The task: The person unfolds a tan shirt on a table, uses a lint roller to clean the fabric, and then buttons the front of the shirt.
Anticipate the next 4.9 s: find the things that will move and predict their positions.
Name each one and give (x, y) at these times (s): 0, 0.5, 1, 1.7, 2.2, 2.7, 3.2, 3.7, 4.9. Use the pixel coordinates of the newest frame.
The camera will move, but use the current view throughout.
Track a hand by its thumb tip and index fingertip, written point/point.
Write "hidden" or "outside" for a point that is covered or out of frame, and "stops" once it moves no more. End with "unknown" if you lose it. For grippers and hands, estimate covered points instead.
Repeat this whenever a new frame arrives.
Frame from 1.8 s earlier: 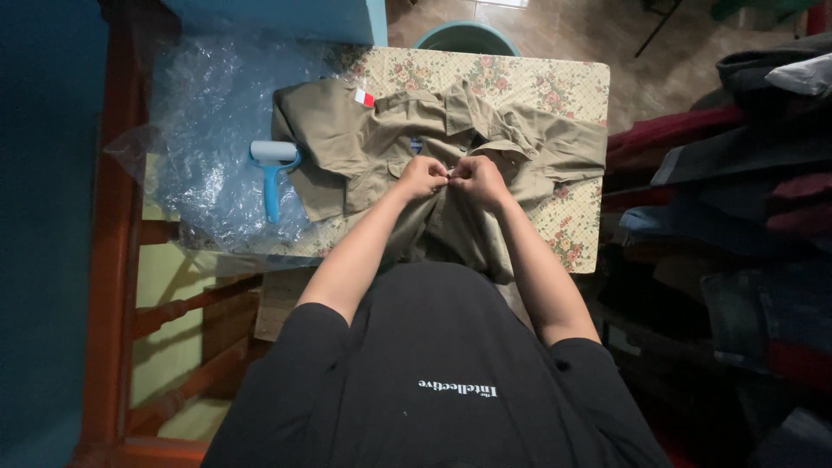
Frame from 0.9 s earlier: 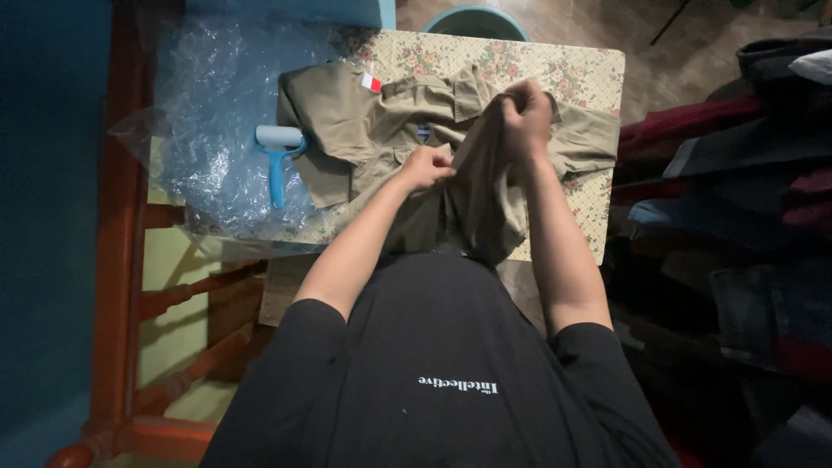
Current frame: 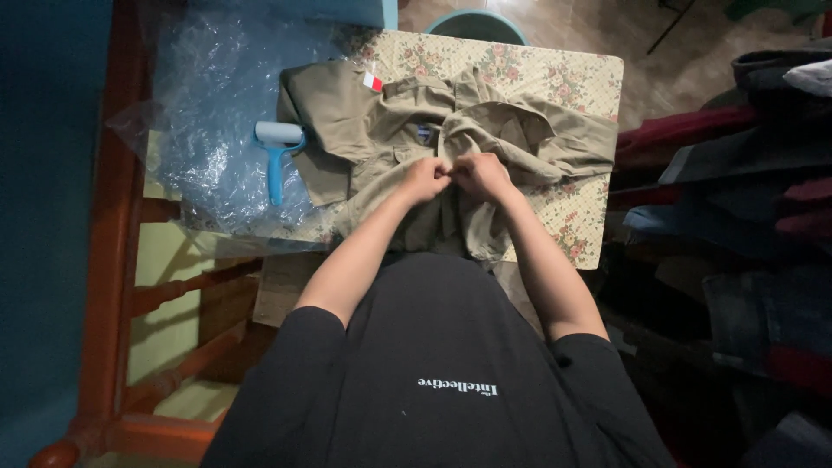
tan button-up shirt: (447, 151) (447, 150) (448, 149) (446, 151) (445, 158) (443, 162) (445, 176) (442, 182) (459, 178)
left hand: (448, 179)/(447, 175) (443, 173)/(445, 169) (441, 172)/(442, 172) (443, 178)/(444, 174) (404, 189)/(391, 173) (364, 203)/(362, 202) (353, 220)/(351, 223) (351, 229)/(349, 231) (468, 149)/(463, 140)
right hand: (454, 178)/(456, 174) (451, 179)/(454, 168) (452, 182)/(458, 176) (452, 180)/(458, 178) (472, 211)/(473, 212) (494, 233)/(501, 233) (540, 253)/(542, 249) (503, 186)/(504, 164) (487, 136)/(489, 126)

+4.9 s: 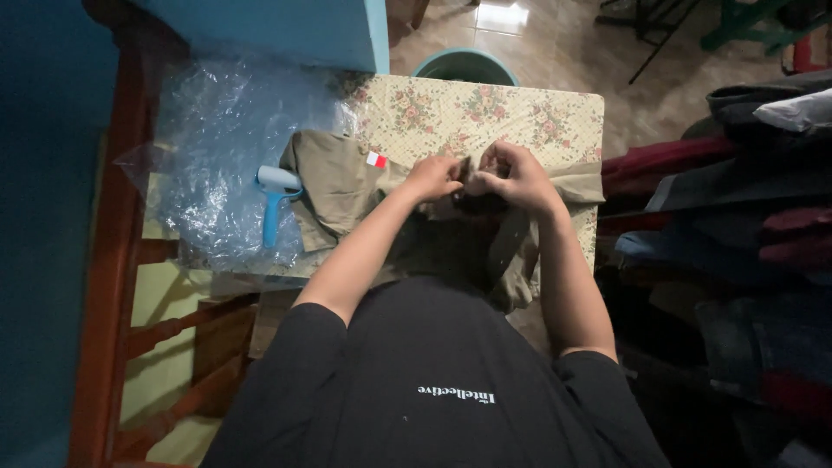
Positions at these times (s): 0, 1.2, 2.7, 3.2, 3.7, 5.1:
tan button-up shirt: (452, 214) (456, 180) (453, 169) (453, 178) (446, 180) (446, 179)
blue lint roller: (276, 199) (276, 199) (276, 199) (276, 199) (276, 199) (290, 178)
left hand: (461, 184)/(455, 176) (382, 62)/(382, 68) (420, 244)/(406, 221) (406, 235)/(402, 243) (358, 223)/(341, 221) (298, 181)/(271, 173)
right hand: (477, 177)/(479, 167) (525, 78)/(523, 89) (497, 216)/(511, 201) (489, 201)/(489, 214) (512, 229)/(539, 215) (517, 236)/(522, 228)

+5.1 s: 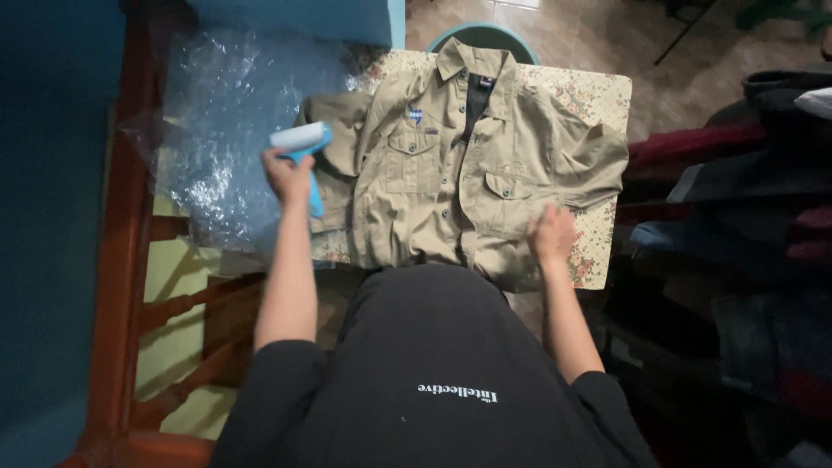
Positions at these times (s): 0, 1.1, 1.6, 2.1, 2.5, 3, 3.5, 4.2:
blue lint roller: (304, 159) (454, 161) (468, 165) (478, 165) (467, 162) (532, 197) (455, 222) (480, 215)
left hand: (311, 161)/(284, 152) (324, 149)/(288, 137) (310, 141)/(301, 140) (229, 53)/(229, 48) (246, 50)/(233, 43) (365, 182)/(366, 188) (418, 242)/(416, 238) (408, 227)/(411, 225)
right hand: (535, 225)/(540, 217) (439, 175)/(443, 176) (454, 178)/(451, 175) (466, 183)/(458, 174) (453, 182)/(452, 178) (516, 212)/(522, 214) (450, 243)/(459, 239) (466, 230)/(468, 233)

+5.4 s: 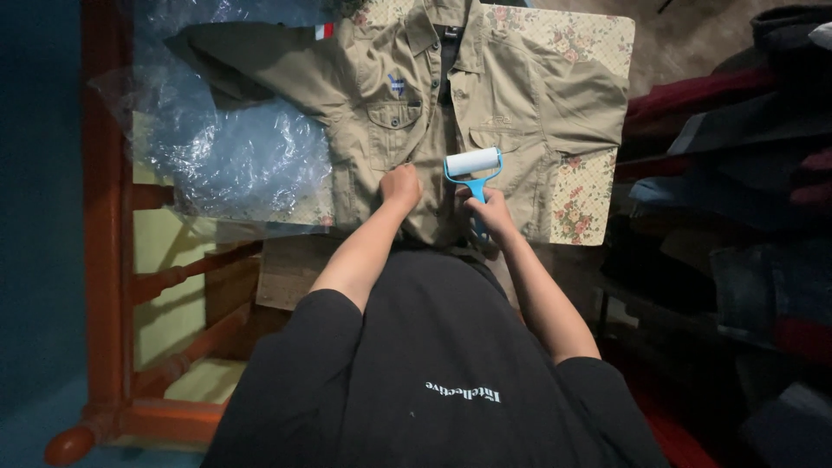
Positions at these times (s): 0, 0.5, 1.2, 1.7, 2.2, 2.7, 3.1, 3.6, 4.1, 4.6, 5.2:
tan button-up shirt: (445, 124) (447, 128) (440, 128) (438, 129) (438, 132) (442, 130) (447, 130) (441, 127) (434, 130) (428, 130) (420, 134)
blue lint roller: (476, 183) (470, 180) (496, 168) (532, 173) (544, 179) (543, 191) (550, 186) (531, 154) (517, 121) stops
left hand: (414, 183)/(409, 181) (447, 216)/(440, 209) (454, 198)/(444, 200) (368, 187)/(360, 179) (320, 190)/(319, 190) (369, 199)/(362, 191) (455, 233)/(451, 228) (435, 200)/(433, 201) (441, 193)/(431, 195) (430, 190)/(429, 193) (406, 181)/(410, 186)
right hand: (460, 199)/(462, 200) (454, 199)/(456, 200) (483, 179)/(487, 183) (516, 186)/(530, 188) (531, 188)/(533, 198) (529, 199)/(532, 207) (536, 196)/(539, 203) (523, 170)/(533, 166) (461, 87)/(451, 65) (451, 65)/(453, 70) (437, 43)/(440, 15)

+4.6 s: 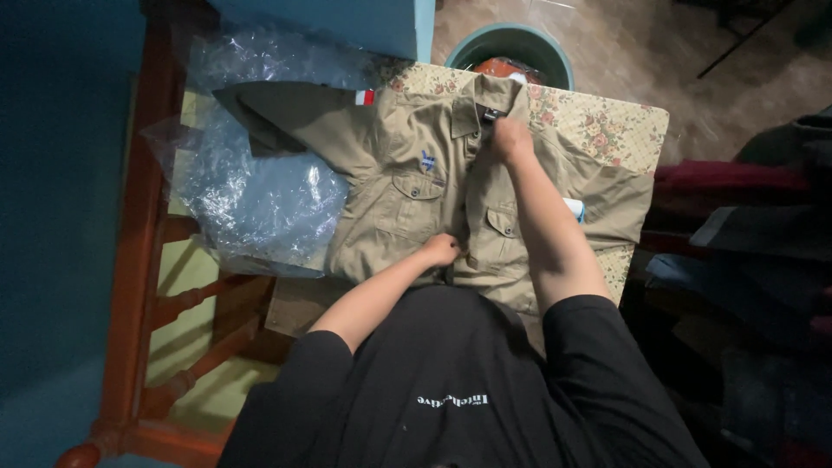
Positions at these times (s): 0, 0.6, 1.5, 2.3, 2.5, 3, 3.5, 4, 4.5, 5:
blue lint roller: (575, 212) (575, 212) (575, 212) (575, 212) (575, 212) (575, 212) (575, 212) (575, 212) (548, 203) (503, 187)
left hand: (459, 247)/(458, 247) (437, 234)/(439, 238) (364, 246)/(354, 242) (398, 276)/(387, 252) (441, 297)/(436, 278) (445, 302)/(440, 281) (459, 296)/(452, 291) (428, 300)/(417, 305) (453, 264)/(450, 239) (422, 153)/(414, 139)
right hand: (497, 131)/(498, 134) (487, 111)/(493, 85) (548, 283)/(556, 280) (547, 270)/(557, 257) (481, 273)/(462, 259) (450, 270)/(451, 269) (472, 274)/(466, 267) (508, 246)/(520, 229) (526, 225)/(540, 218) (490, 211)/(503, 204)

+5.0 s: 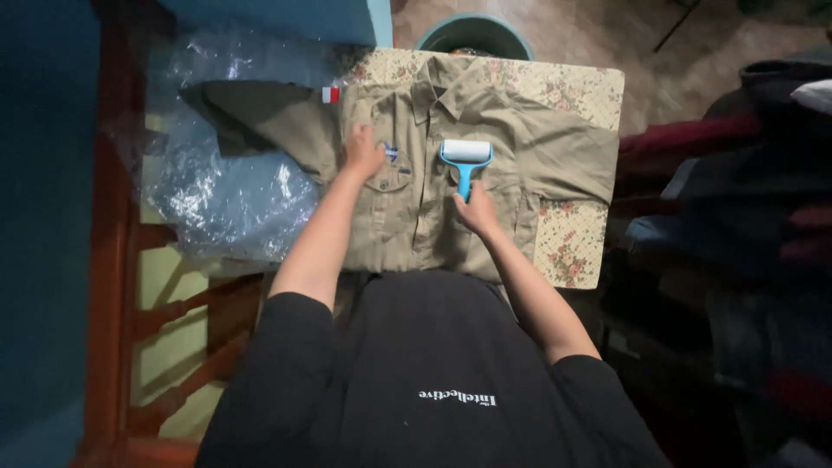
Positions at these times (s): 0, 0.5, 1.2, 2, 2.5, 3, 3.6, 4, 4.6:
blue lint roller: (465, 169) (460, 183) (460, 183) (460, 183) (460, 183) (460, 183) (462, 172) (483, 120) (490, 193)
left hand: (381, 144)/(373, 131) (370, 106)/(363, 80) (345, 94)/(336, 90) (388, 88)/(405, 80) (418, 110)/(426, 87) (428, 158)/(428, 138) (437, 206)/(438, 173) stops
right hand: (455, 194)/(468, 186) (505, 161)/(506, 159) (494, 105)/(500, 79) (476, 82)/(462, 61) (449, 106)/(444, 92) (441, 149)/(446, 117) (448, 194)/(463, 183) (470, 137)/(480, 131) (483, 211)/(492, 198)

